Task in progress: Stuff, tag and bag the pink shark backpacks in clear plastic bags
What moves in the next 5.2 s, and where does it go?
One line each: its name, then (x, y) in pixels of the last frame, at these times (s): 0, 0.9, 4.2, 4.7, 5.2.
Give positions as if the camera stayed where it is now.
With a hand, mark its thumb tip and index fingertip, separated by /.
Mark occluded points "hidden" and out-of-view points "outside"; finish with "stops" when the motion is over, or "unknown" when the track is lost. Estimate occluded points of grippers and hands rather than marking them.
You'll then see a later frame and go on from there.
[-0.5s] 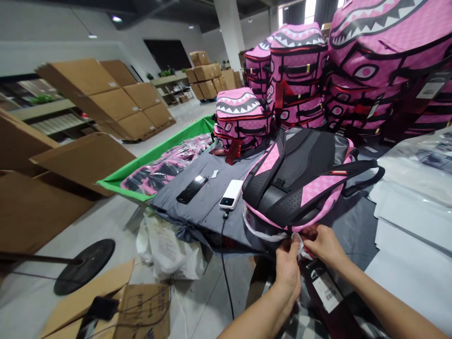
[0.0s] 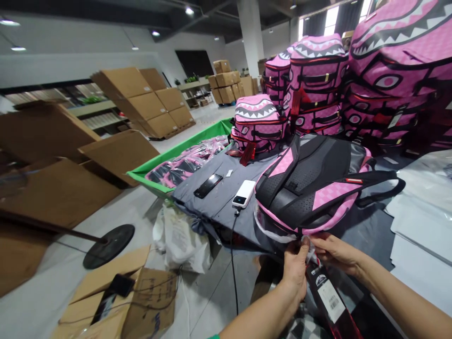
pink shark backpack: (314, 186) (315, 184) (321, 193) (321, 194) (334, 197)
left hand: (308, 238)/(307, 238) (288, 246)/(294, 237) (259, 164)/(263, 169) (271, 122)/(269, 127) (322, 149)/(316, 152)
right hand: (309, 237)/(314, 246) (315, 256)/(307, 248) (276, 167)/(284, 171) (278, 142)/(278, 143) (318, 227)/(321, 233)

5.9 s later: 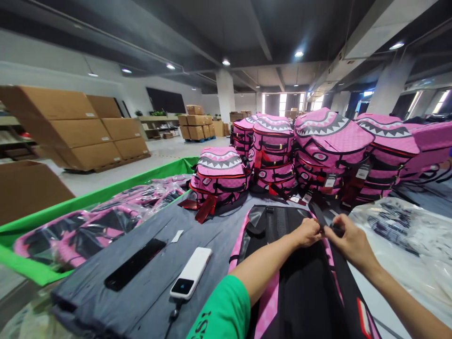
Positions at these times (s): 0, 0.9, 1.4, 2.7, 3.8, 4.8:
pink shark backpack: (297, 278) (311, 306) (292, 274) (290, 291) (288, 274) (283, 265)
left hand: (324, 237)/(326, 237) (314, 239)/(317, 248) (301, 294)/(281, 319) (273, 228)/(268, 220) (281, 229)/(274, 217) unknown
right hand: (325, 225)/(334, 226) (340, 215)/(337, 210) (287, 218)/(290, 207) (285, 229)/(290, 225) (297, 226)/(295, 218) (276, 293)/(272, 292)

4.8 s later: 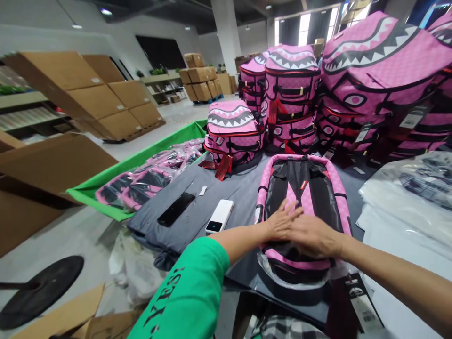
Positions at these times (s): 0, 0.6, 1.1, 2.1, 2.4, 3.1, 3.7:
pink shark backpack: (300, 215) (299, 222) (297, 242) (296, 217) (296, 220) (304, 249) (304, 249)
clear plastic bag: hidden (435, 196) (435, 196) (451, 195) outside (352, 213) (343, 220)
right hand: (292, 236)/(289, 234) (289, 242)/(288, 240) (303, 211)/(305, 197) (408, 189)/(412, 198) outside (291, 198)/(297, 207) (325, 227)/(324, 222)

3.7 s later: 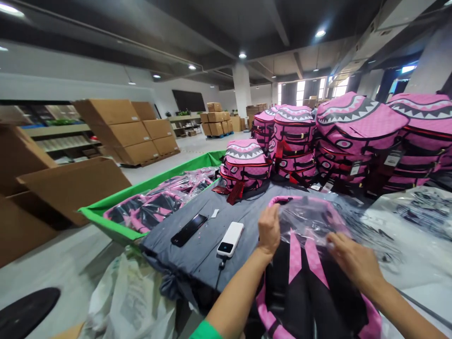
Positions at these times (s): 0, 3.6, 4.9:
clear plastic bag: (339, 231) (308, 240) (310, 253)
dark red hang tag with white label: (362, 304) (362, 304) (373, 330)
left hand: (275, 211)/(279, 209) (249, 274)/(253, 291) (341, 301)/(330, 306)
right hand: (329, 245)/(327, 242) (383, 276)/(395, 293) outside/(357, 334)

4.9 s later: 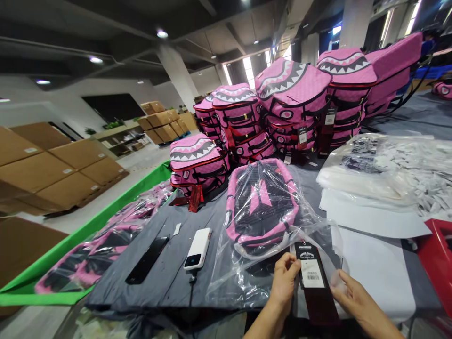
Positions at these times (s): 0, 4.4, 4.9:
left hand: (302, 259)/(297, 266) (210, 283)/(212, 286) (207, 301)/(217, 290)

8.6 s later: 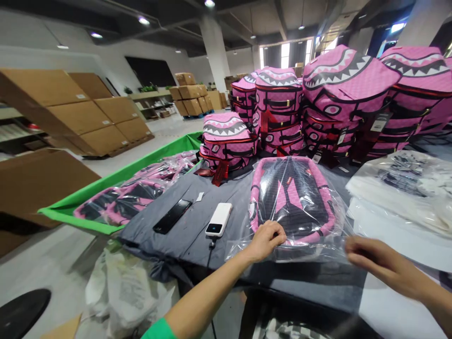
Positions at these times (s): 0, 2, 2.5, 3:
left hand: (285, 237)/(281, 242) (265, 232)/(261, 235) stops

